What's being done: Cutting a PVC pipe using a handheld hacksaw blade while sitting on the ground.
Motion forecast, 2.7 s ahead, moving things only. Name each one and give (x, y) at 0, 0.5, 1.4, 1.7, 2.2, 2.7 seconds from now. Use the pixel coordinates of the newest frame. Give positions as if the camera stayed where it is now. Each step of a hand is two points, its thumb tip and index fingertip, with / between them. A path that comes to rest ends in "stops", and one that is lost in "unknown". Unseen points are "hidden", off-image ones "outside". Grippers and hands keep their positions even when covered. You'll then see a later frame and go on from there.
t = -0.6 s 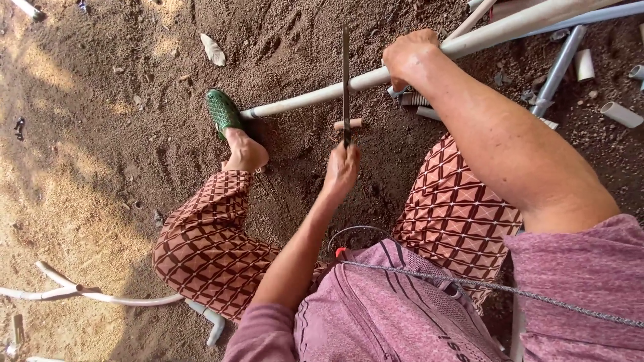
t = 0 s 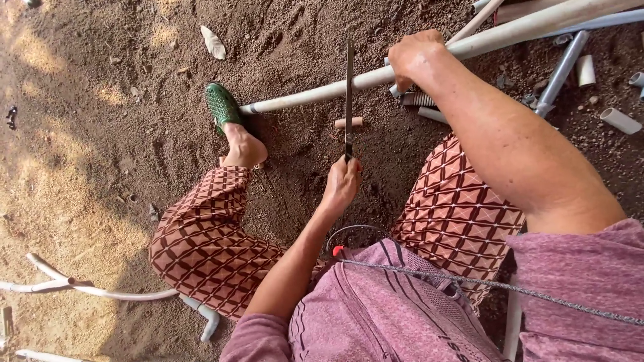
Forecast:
hacksaw blade: (349, 98) (349, 91) (349, 71) (349, 87) (349, 91) (350, 92)
left hand: (354, 155)/(361, 170) (352, 150)/(358, 165) (352, 127)/(360, 140) (353, 140)/(359, 155) (355, 145)/(362, 159) (356, 144)/(361, 159)
right hand: (403, 97)/(412, 77) (408, 92)/(412, 74) (403, 95)/(412, 75) (407, 90)/(415, 72) (414, 81)/(417, 69) (413, 79)/(416, 63)

